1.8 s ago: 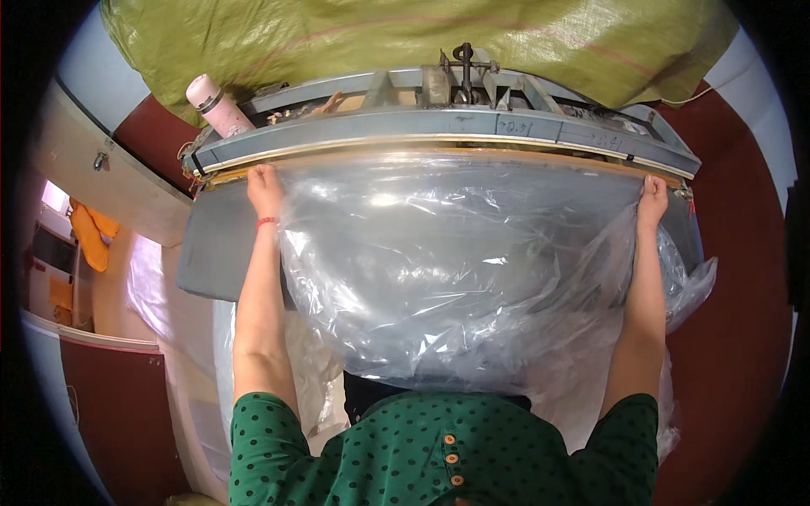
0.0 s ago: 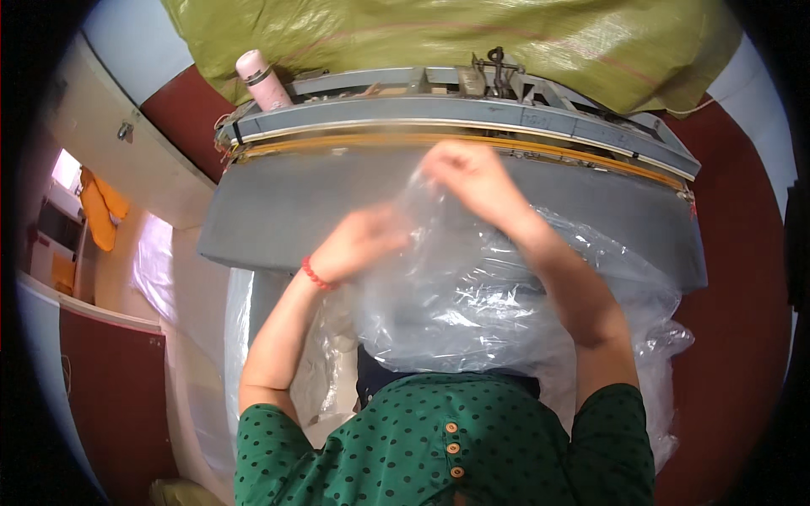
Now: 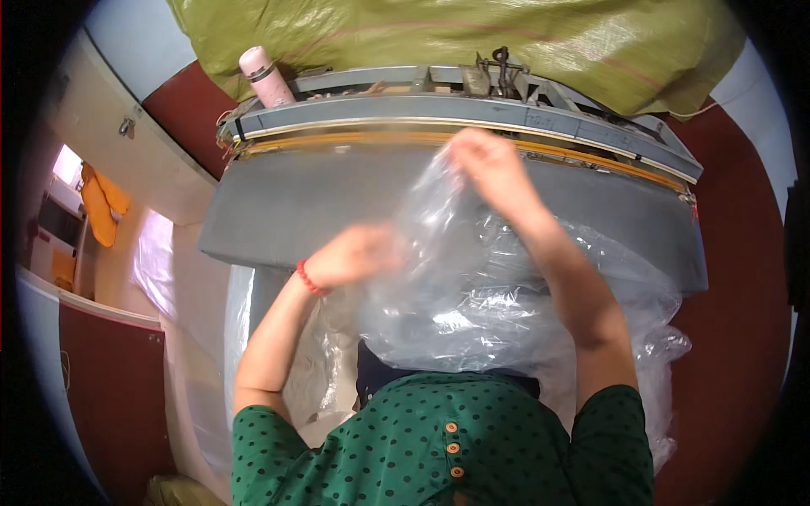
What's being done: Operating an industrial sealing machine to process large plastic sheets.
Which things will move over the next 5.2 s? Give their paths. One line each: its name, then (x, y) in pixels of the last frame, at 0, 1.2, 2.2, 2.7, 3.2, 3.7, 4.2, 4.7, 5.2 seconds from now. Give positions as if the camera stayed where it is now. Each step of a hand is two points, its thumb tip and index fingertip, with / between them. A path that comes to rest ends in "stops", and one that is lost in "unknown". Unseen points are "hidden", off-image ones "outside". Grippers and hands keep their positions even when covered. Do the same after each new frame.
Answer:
clear plastic sheet: (475, 281) (408, 265) (507, 307) (512, 296) (537, 293) (482, 275) (467, 270) (449, 278) (454, 276)
left hand: (392, 266)/(393, 262) (125, 200)/(114, 201) (479, 263)/(484, 222) (583, 353)/(589, 348) (521, 327)/(528, 282) (259, 264)/(269, 238) (254, 258)/(265, 255) (311, 216)/(313, 181) (335, 226)/(333, 202)
right hand: (467, 148)/(460, 144) (647, 195)/(642, 198) (692, 248)/(693, 256) (689, 237)/(689, 245) (686, 236)/(687, 242) (686, 234)/(687, 239) (690, 236)/(690, 240) (692, 237)/(691, 239) (704, 246)/(695, 245)

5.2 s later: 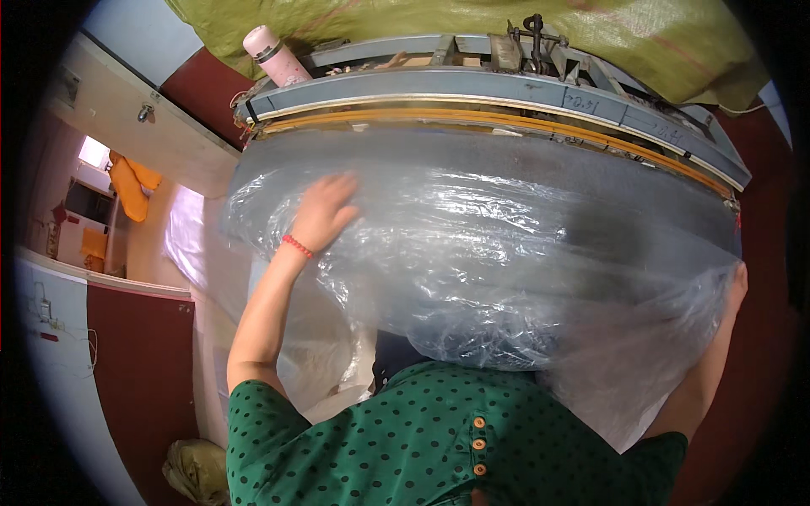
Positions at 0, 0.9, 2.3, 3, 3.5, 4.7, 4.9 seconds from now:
clear plastic sheet: (481, 266) (557, 253) (471, 226) (522, 267) (528, 277) (504, 264) (520, 244)
left hand: (354, 208)/(354, 182) (321, 138)/(327, 144) (272, 159)/(267, 158) (327, 254)/(322, 241) (333, 222)/(341, 207) (351, 150)/(345, 149) (342, 133)/(340, 136)
right hand: (742, 264)/(733, 260) (740, 238)/(739, 240) (531, 134)/(540, 122) (709, 241)/(711, 246) (709, 242)/(710, 248) (713, 246)/(713, 253) (717, 229)/(716, 231)

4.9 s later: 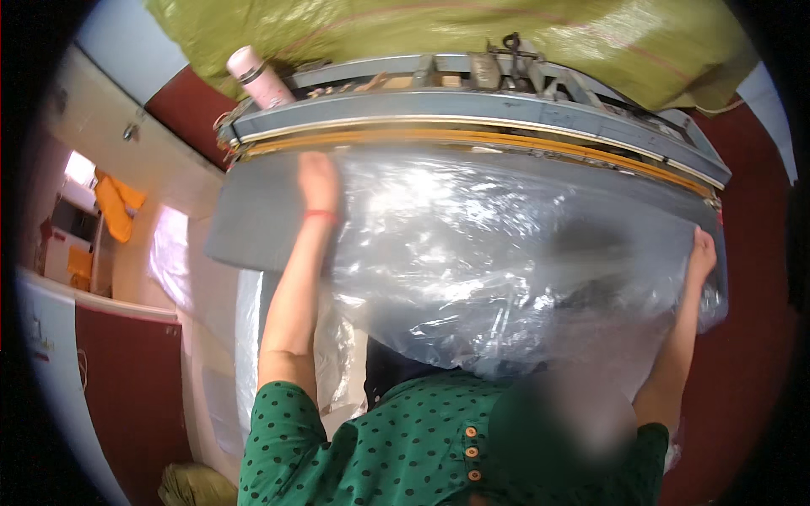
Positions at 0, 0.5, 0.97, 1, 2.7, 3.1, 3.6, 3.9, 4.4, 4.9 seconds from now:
clear plastic sheet: (500, 259) (500, 244) (500, 248) (501, 248) (610, 447) (577, 369) stops
left hand: (322, 156)/(320, 159) (291, 141)/(292, 148) (280, 145)/(282, 145) (282, 146)/(284, 146) (458, 305)/(463, 300) (353, 295)/(356, 292) (245, 299)/(243, 292) (240, 341)/(239, 340) (378, 368)/(374, 368) (361, 346)/(355, 336)
right hand: (697, 226)/(696, 228) (671, 174)/(673, 181) (685, 183)/(688, 182) (693, 188)/(696, 186) unknown

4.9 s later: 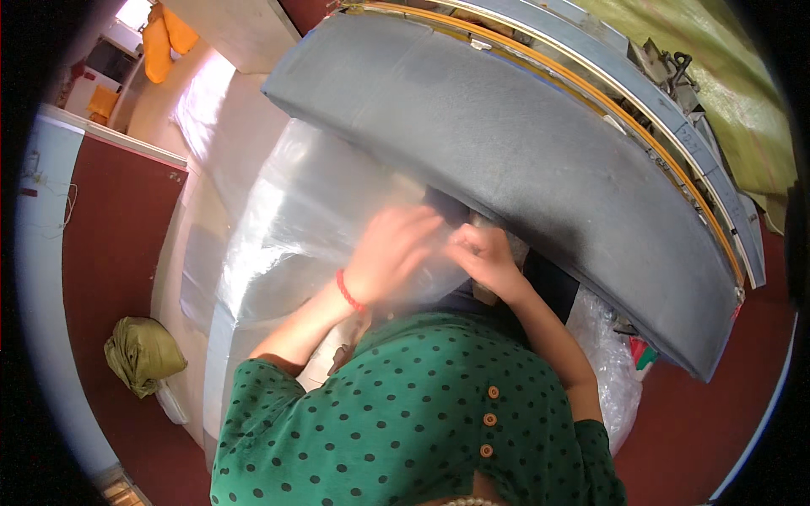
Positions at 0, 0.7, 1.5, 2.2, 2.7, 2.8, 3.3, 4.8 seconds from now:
long clear plastic sheet: (329, 221) (382, 224) (511, 180) (625, 231) (529, 146) (441, 185) (334, 206) (670, 261)
left hand: (430, 248)/(431, 235) (430, 259)/(431, 250) (364, 46)/(353, 39) (326, 35)/(314, 24) (275, 50)/(272, 36) (281, 85)/(272, 66) (230, 326)/(226, 330) outside
right hand: (448, 250)/(456, 247) (667, 376)/(669, 371) (701, 334)/(700, 339) (709, 329)/(719, 331) (706, 286)/(717, 279) (709, 287)/(717, 280) (720, 235)/(736, 228) (692, 335)/(695, 331)

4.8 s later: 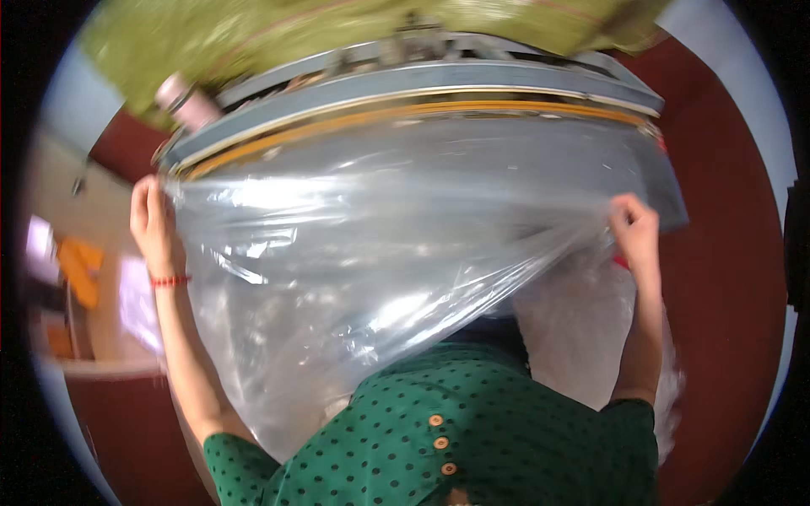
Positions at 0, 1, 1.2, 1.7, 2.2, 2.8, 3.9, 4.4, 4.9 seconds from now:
long clear plastic sheet: (361, 266) (502, 229) (501, 227) (504, 219) (481, 219) (454, 221) (351, 260) (376, 260) (434, 203)
left hand: (152, 183)/(157, 180) (285, 162)/(288, 169) (284, 164)/(287, 170) (289, 163)/(292, 172) (284, 165)/(286, 171) (284, 207)/(290, 189) (218, 235)/(212, 219) (227, 208)/(222, 208) (189, 189)/(192, 192)
right hand: (612, 216)/(611, 211) (658, 196)/(665, 186) (647, 213)/(657, 204) (653, 190)/(661, 193) (622, 153)/(631, 157) (626, 148)/(628, 146) (666, 176)/(668, 174) (705, 207)/(703, 204) (645, 135)/(642, 138)

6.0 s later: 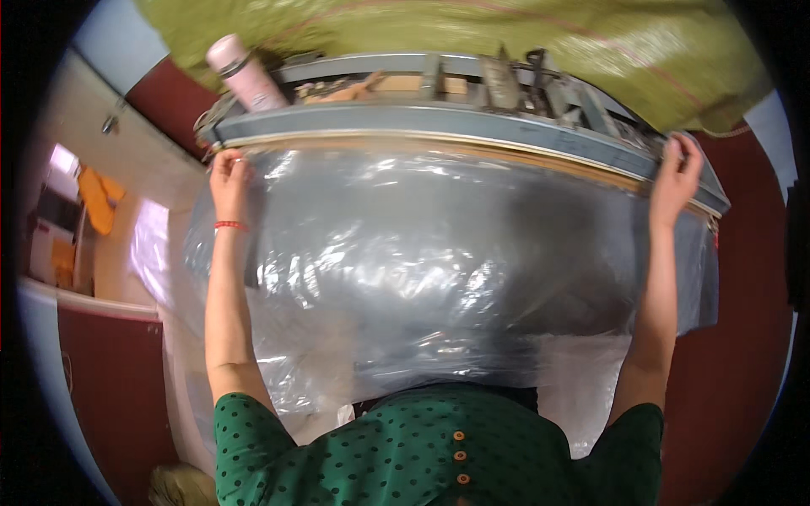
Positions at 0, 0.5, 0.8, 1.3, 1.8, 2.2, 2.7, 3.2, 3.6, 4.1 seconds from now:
long clear plastic sheet: (437, 266) (359, 318) (404, 332) (478, 309) (504, 294) (562, 312) (499, 321) (436, 321) (419, 311) (430, 304)
left hand: (241, 160)/(239, 158) (213, 253)/(213, 246) (252, 301)/(251, 298) (193, 182)/(181, 177) (395, 166)/(395, 164) (669, 296)/(666, 289) (271, 309)/(272, 305) (284, 335)/(286, 318) (156, 234)/(144, 222) (262, 241)/(255, 230)
right hand: (675, 148)/(680, 142) (355, 213)/(362, 210) (655, 224)/(656, 227) (714, 284)/(718, 289) (713, 270)/(715, 278) stops

